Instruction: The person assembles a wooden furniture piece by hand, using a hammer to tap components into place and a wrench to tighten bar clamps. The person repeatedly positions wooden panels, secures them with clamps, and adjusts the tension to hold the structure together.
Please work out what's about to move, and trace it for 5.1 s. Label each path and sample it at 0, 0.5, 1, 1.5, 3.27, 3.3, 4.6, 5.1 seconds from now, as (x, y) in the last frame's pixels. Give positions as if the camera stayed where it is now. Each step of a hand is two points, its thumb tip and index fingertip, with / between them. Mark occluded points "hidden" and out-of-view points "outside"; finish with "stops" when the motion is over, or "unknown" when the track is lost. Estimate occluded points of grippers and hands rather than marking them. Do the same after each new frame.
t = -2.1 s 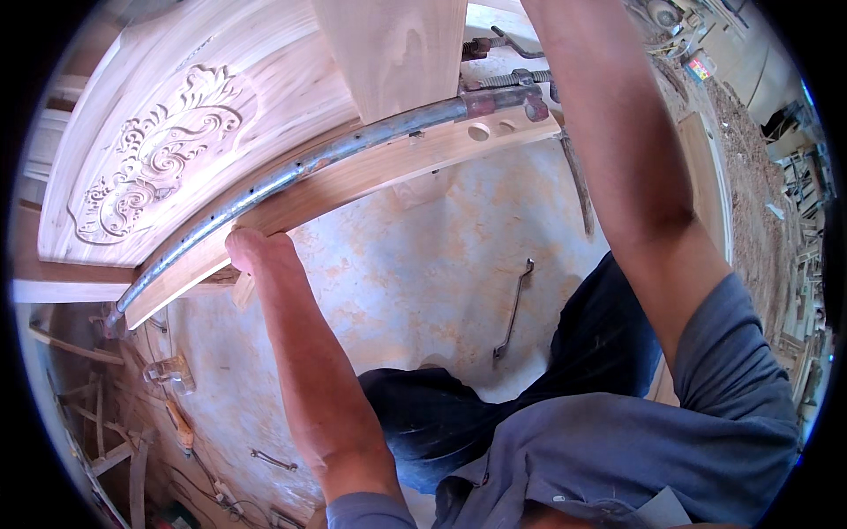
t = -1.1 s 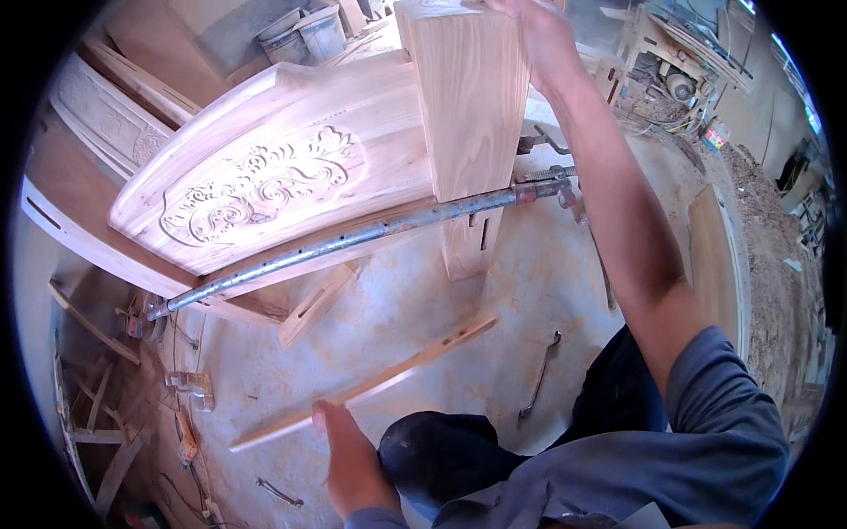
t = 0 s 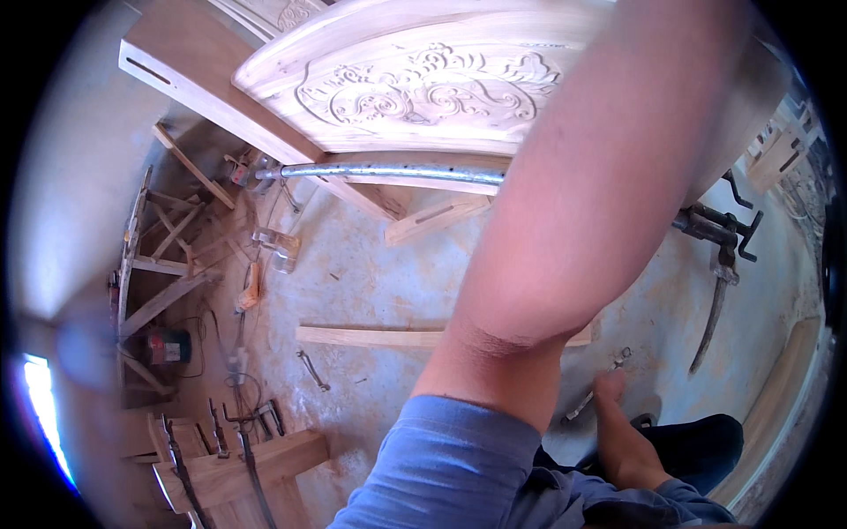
large offset ring wrench: (593, 390) (669, 299) (731, 290) (743, 309) (699, 338) (703, 320) hidden hidden
long steel bar clamp: hidden hidden hidden hidden hidden hidden (759, 81) (760, 105)
right hand: (600, 374)/(617, 373) (660, 309)/(653, 317) (737, 312)/(731, 319) (764, 355)/(766, 337) (770, 312)/(766, 343) (779, 299)/(773, 329) unknown

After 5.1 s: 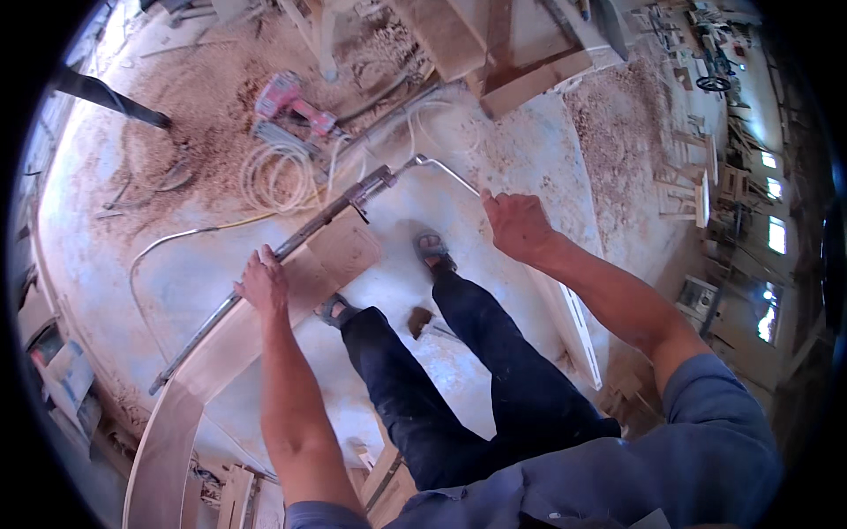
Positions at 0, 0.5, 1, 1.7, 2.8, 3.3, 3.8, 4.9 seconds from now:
large offset ring wrench: (457, 177) (441, 208) (461, 189) (450, 208) (449, 165) (458, 188) (428, 190) (409, 127)
right hand: (495, 217)/(486, 194) (454, 259)/(457, 246) (450, 198)/(457, 198) (440, 226)/(444, 234) (492, 160)/(489, 159) (492, 204)/(502, 198) (412, 205)/(415, 208) (412, 96)/(414, 100)

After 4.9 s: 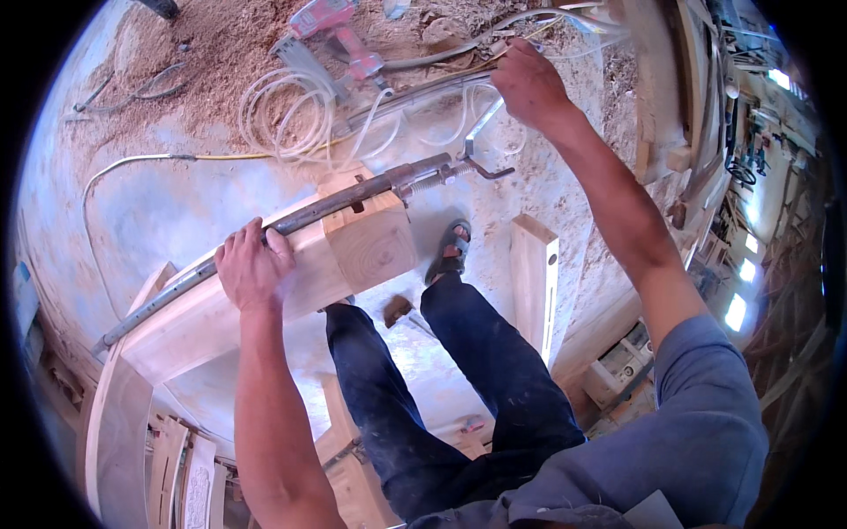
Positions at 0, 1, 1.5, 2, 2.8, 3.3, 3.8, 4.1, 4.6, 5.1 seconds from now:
large offset ring wrench: (487, 116) (478, 194) (435, 148) (372, 288) (557, 294) (558, 322) (588, 344) (638, 330) (630, 367) (494, 510)
long steel bar clamp: (285, 226) (279, 226) (245, 183) (184, 319) (387, 193) (404, 206) (422, 235) (466, 279) (443, 394) (383, 516)
left hand: (268, 236)/(258, 222) (277, 237)/(259, 244) (211, 219)/(216, 209) (267, 321)/(270, 304) (326, 252)/(299, 197) (319, 254)/(299, 189) (328, 273)/(323, 247) (373, 437)/(359, 428) (437, 495)/(421, 495) (447, 504)/(440, 504)
right hand: (506, 83)/(505, 89) (462, 213)/(460, 228) (466, 173)/(451, 146) (417, 312)/(387, 274) (544, 334)/(538, 327) (548, 360)/(536, 353) (575, 378)/(563, 374) (631, 359)/(622, 349) (628, 382)/(623, 374) (507, 502)/(513, 494)

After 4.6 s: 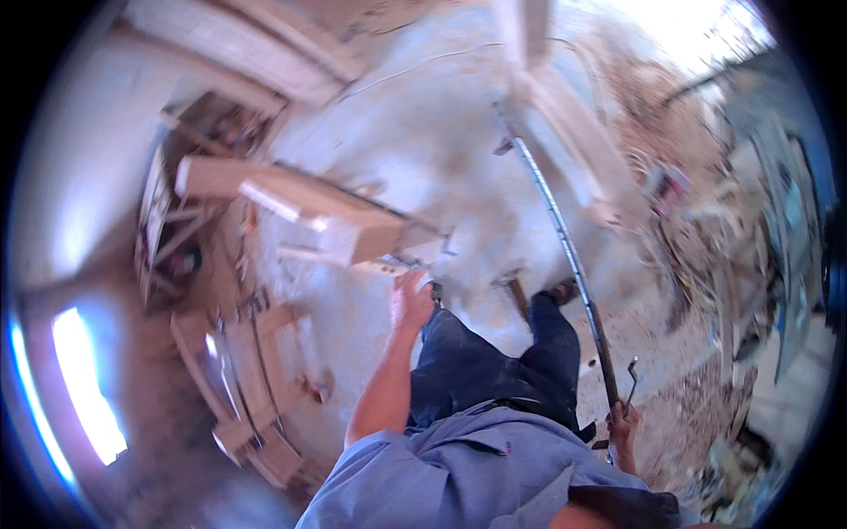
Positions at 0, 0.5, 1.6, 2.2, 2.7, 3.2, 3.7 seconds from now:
large offset ring wrench: (631, 386) (494, 322) (399, 238) (391, 210) (395, 214) (396, 225) (382, 236)
long steel bar clamp: (572, 258) (404, 223) (336, 211) (334, 193) (333, 196) (332, 213) (342, 227)
left hand: (425, 289)/(420, 273) (308, 343)/(304, 335) (210, 225)/(202, 217) (201, 170)/(190, 169) (195, 197)/(185, 191) (192, 228)/(184, 223) (322, 217)/(319, 201)
right hand: (616, 403)/(612, 402) (483, 347)/(486, 355) (392, 260)/(409, 265) (389, 227)/(402, 234) (395, 229)/(405, 232) (394, 237)/(405, 241) (388, 246)/(398, 247)

